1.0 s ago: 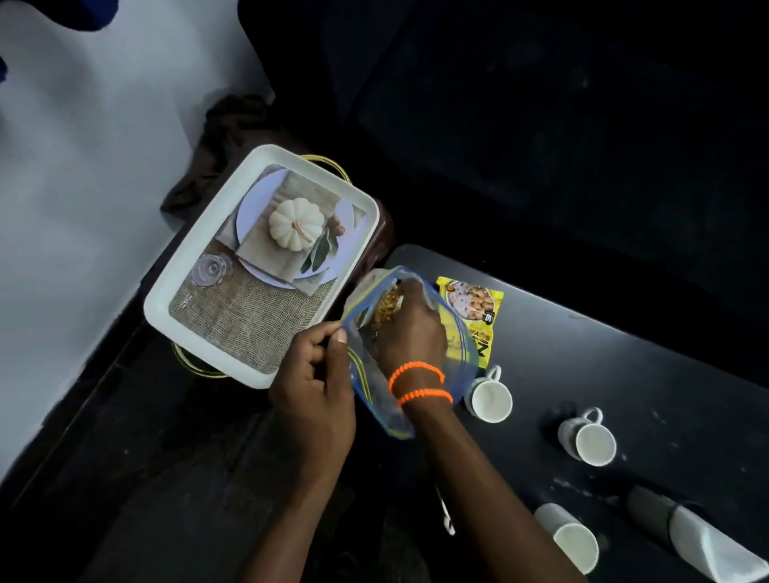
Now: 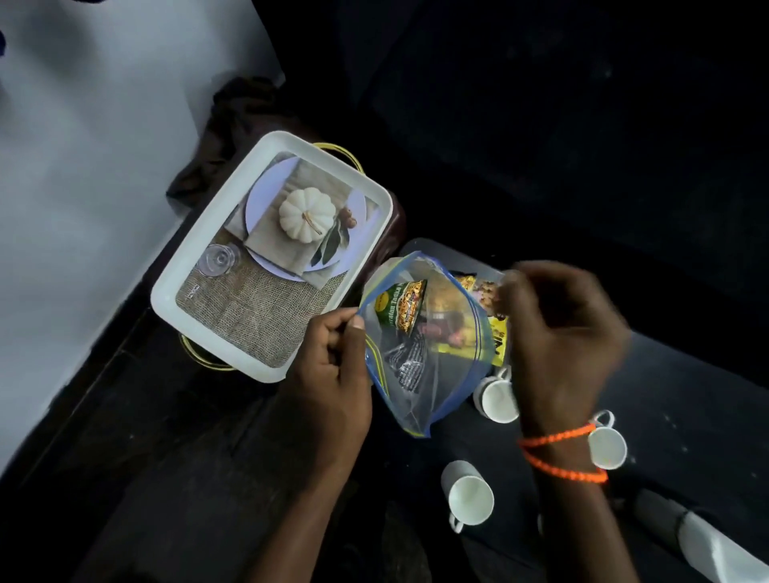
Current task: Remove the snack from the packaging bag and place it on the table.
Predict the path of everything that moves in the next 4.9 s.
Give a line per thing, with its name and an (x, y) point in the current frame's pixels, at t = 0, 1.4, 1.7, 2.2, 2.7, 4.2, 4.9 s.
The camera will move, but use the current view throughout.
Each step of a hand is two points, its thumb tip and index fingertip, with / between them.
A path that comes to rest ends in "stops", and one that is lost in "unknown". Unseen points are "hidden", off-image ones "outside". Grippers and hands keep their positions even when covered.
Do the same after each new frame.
clear zip bag with blue seal: (423, 345) (387, 415) (473, 392) (633, 421) outside hidden hidden
green snack packet: (400, 307) (444, 344) (446, 347) stops
left hand: (354, 319)/(356, 312) (305, 352)/(316, 354) (455, 342)/(483, 353) (703, 416)/(656, 378) (760, 472)/outside outside (423, 292)/(425, 302)
right hand: (511, 278)/(511, 274) (460, 347)/(490, 319) (476, 421)/(480, 332) (621, 405)/(622, 385) (757, 560)/outside outside (468, 344)/(478, 314)

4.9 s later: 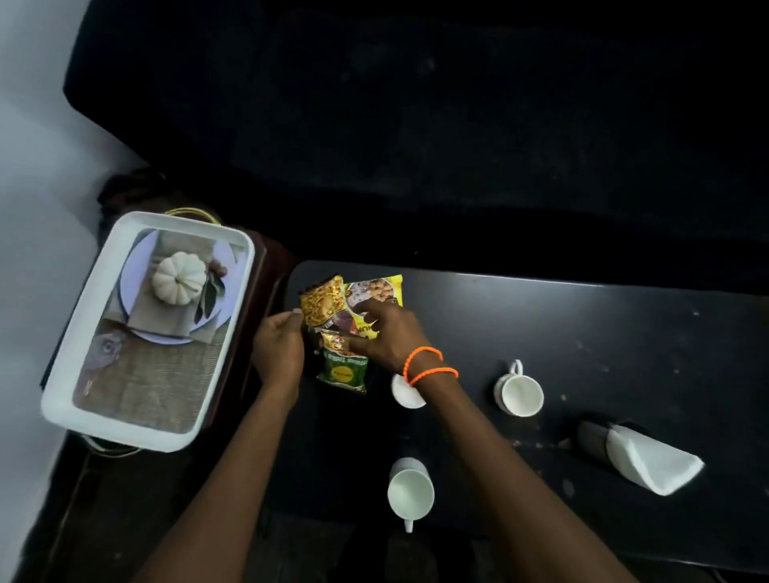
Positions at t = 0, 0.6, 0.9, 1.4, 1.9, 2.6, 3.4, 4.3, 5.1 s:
brown mixture snack packet: (327, 305) (327, 305) (327, 305) (327, 305) (327, 305) (338, 321) (329, 320) (334, 318) (390, 297)
green snack packet: (344, 363) (357, 355) (519, 297) (552, 313) (561, 321) stops
yellow soya chunks packet: (375, 301) (375, 301) (375, 301) (375, 301) (375, 301) (375, 315) (459, 306) (465, 310) (460, 312)
left hand: (297, 312)/(303, 320) (318, 351)/(328, 365) (378, 304)/(381, 317) (539, 306)/(548, 275) (556, 337)/(563, 294) (345, 297)/(348, 285) (457, 330)/(469, 285) (322, 299)/(307, 274) (387, 322)/(386, 276)
right hand: (351, 344)/(357, 314) (361, 352)/(368, 331) (534, 307)/(547, 304) (559, 319)/(585, 302) (567, 339)/(576, 304) (378, 308)/(404, 293) (474, 337)/(475, 291) (378, 315)/(386, 287) (444, 319)/(450, 288)

